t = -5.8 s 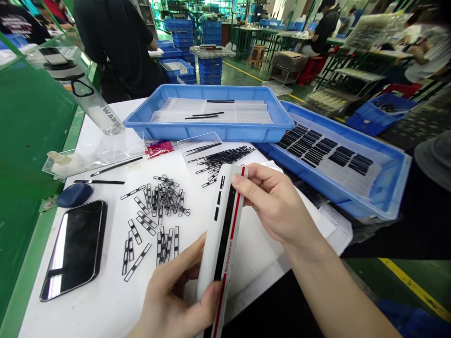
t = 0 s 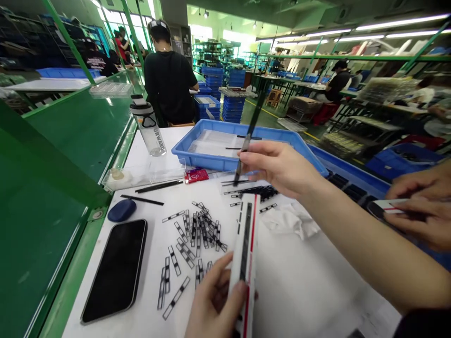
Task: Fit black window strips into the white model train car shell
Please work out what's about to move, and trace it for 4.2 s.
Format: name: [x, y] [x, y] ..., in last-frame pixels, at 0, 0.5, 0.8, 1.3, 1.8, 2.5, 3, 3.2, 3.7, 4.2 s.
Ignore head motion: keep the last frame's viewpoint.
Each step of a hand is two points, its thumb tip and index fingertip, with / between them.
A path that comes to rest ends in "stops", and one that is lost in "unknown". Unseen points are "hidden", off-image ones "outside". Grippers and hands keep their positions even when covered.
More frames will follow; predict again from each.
white model train car shell: [245, 272] [243, 299] [248, 300] [259, 303] [260, 291] [258, 291] [260, 295] [265, 297] [270, 301] [275, 303]
long black window strip: [249, 137] [284, 247] [300, 248] [288, 248] [277, 235] [267, 241] [266, 252] [274, 253] [283, 259] [297, 265]
left hand: [245, 277]/[237, 255] [245, 279]/[233, 246] [252, 284]/[241, 247] [262, 301]/[255, 253] [261, 301]/[255, 254] [264, 297]/[254, 259] [264, 301]/[254, 259] [265, 303]/[256, 258] [263, 310]/[255, 265] [268, 316]/[253, 267]
right hand: [232, 156]/[231, 158] [268, 277]/[267, 258] [282, 261]/[279, 259] [273, 272]/[270, 265] [266, 265]/[264, 256] [261, 272]/[264, 245] [256, 281]/[258, 246] [261, 269]/[261, 246] [270, 255]/[268, 247] [279, 234]/[279, 235]

